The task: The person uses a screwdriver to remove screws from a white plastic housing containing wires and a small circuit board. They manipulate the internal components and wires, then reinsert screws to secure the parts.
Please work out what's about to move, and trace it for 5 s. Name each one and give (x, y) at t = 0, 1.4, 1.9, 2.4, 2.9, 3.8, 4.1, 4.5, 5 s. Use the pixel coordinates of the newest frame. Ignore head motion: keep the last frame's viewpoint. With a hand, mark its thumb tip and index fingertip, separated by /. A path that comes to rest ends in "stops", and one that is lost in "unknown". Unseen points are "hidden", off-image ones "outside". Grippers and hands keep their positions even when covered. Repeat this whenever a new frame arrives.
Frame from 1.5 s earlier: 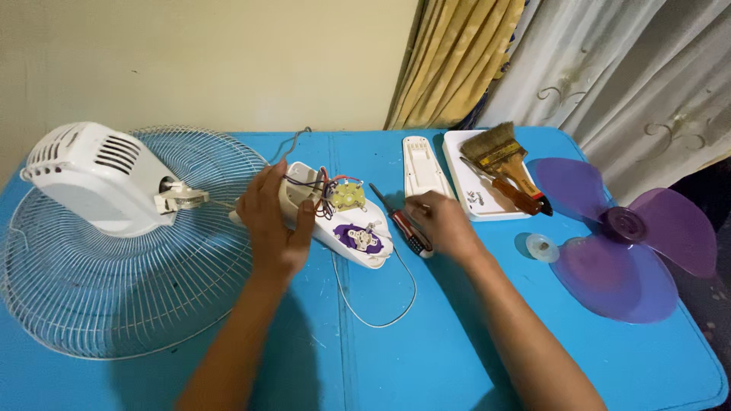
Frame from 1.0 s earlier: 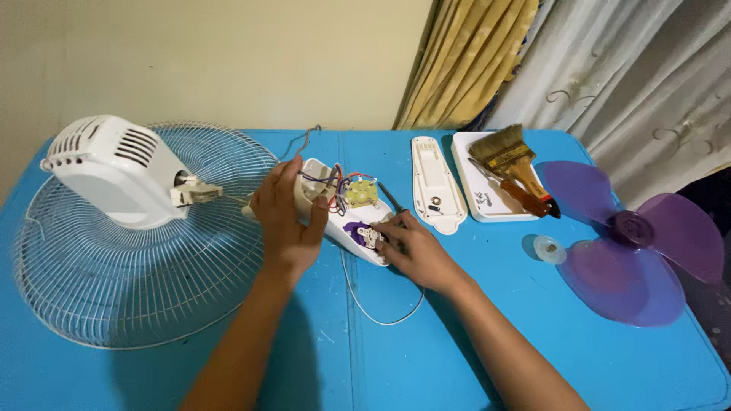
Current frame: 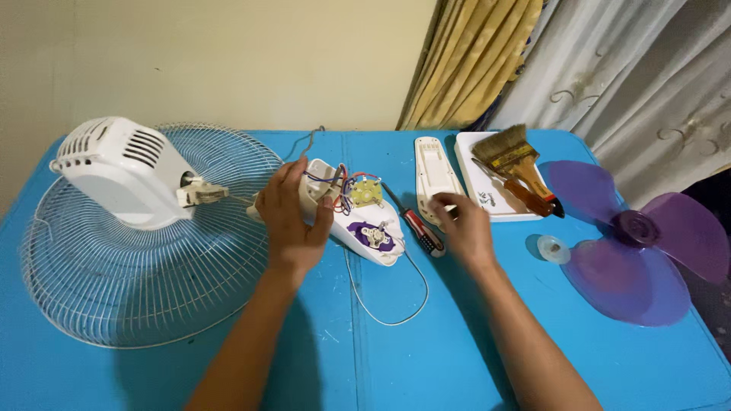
screwdriver with stars-and-stripes handle: (417, 225) (417, 225) (417, 225) (417, 225) (417, 225) (426, 222) (442, 213) (473, 217) (462, 235)
right hand: (434, 206)/(435, 200) (381, 248)/(380, 240) (377, 248)/(382, 242) (428, 211)/(429, 210) (451, 200)/(454, 199) (416, 241)/(433, 242) (433, 224)/(450, 225) (486, 218)/(479, 214) (470, 227)/(472, 233)

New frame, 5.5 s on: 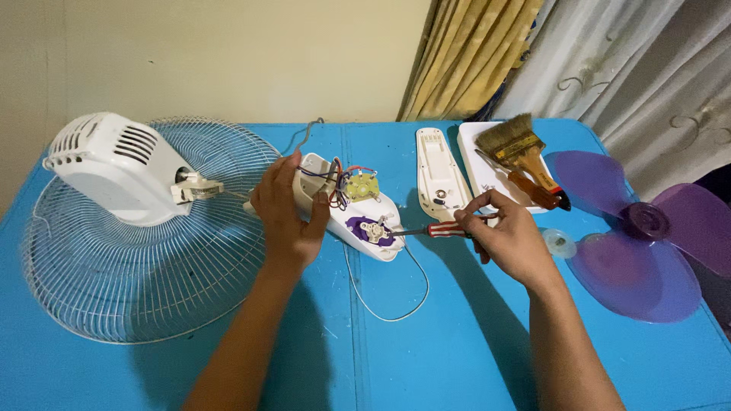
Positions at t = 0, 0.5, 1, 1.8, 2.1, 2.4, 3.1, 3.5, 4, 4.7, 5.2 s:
right hand: (460, 217)/(468, 222) (461, 203)/(465, 239) (457, 225)/(454, 224) (458, 230)/(459, 204) (464, 212)/(464, 202) (466, 209)/(474, 195) (459, 218)/(473, 191) (463, 219)/(479, 191) (468, 220)/(477, 197) (467, 203)/(476, 193) (465, 206)/(481, 186)

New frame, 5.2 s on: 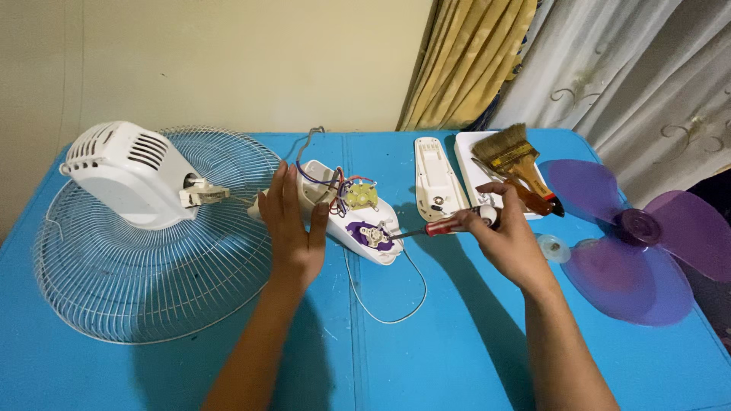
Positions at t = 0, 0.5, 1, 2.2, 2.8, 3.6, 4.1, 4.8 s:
left hand: (322, 205)/(292, 170) (323, 206)/(294, 171) (324, 206)/(296, 172) (323, 207)/(290, 173) (338, 217)/(284, 180) (349, 231)/(280, 184) stops
right hand: (462, 213)/(478, 193) (463, 220)/(481, 188) (464, 218)/(473, 205) (467, 211)/(473, 208) (468, 222)/(484, 195) (468, 210)/(474, 189) (468, 223)/(483, 193) (477, 225)/(466, 219)

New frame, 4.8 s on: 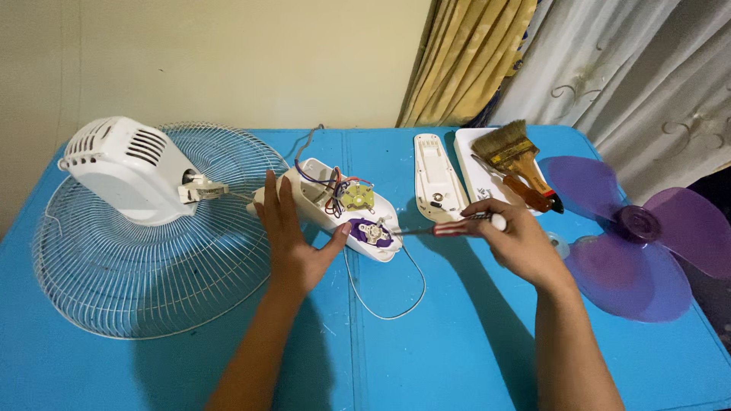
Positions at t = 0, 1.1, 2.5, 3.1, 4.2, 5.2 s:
screwdriver with stars-and-stripes handle: (452, 228) (413, 220) (414, 223) (414, 223) (433, 218) (422, 222)
right hand: (475, 223)/(465, 217) (410, 236)/(423, 221) (457, 208)/(460, 204) (455, 211)/(457, 211) (467, 204)/(465, 205) (447, 211)/(452, 208)

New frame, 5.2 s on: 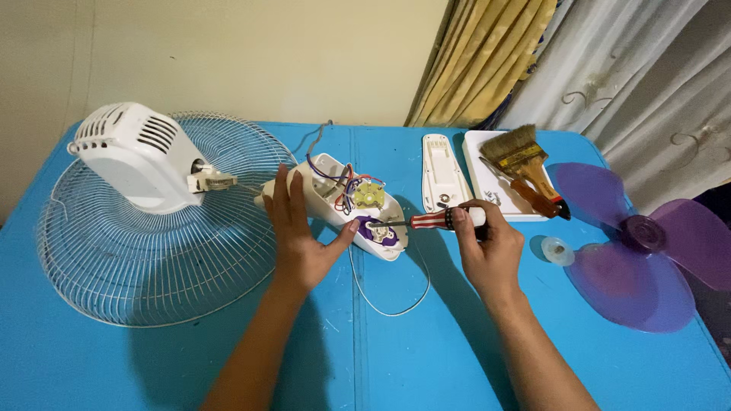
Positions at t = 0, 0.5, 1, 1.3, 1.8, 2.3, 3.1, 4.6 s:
screwdriver with stars-and-stripes handle: (432, 220) (435, 216) (427, 223) (423, 215) (415, 216) (415, 213) (419, 218) (421, 212)
right hand: (458, 211)/(462, 207) (466, 198)/(459, 208) (445, 216)/(452, 211) (434, 197)/(459, 224) (422, 217)/(441, 210) (427, 231)/(428, 181) (428, 216)/(454, 165) (428, 208)/(450, 169)

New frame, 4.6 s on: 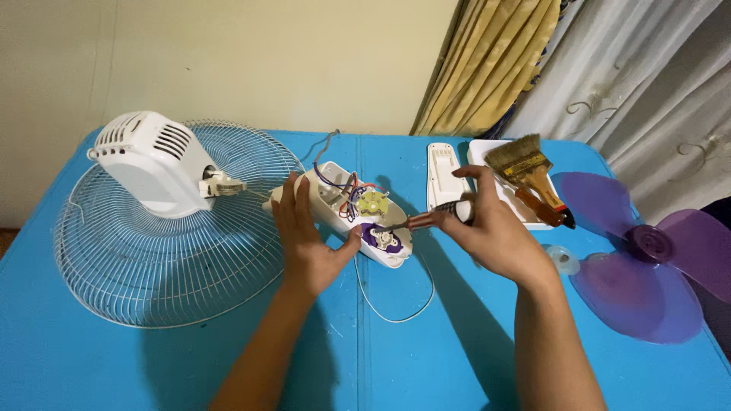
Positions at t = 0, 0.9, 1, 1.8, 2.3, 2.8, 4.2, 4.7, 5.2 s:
screwdriver with stars-and-stripes handle: (427, 218) (431, 214) (429, 217) (432, 222) (430, 217) (431, 218) (432, 222) (437, 230) (439, 227)
right hand: (434, 214)/(456, 176) (438, 209)/(457, 171) (440, 208)/(464, 192) (447, 202)/(456, 191) (443, 212)/(466, 171) (439, 221)/(459, 173) (446, 204)/(462, 179) (446, 228)/(445, 211) (458, 229)/(456, 224)

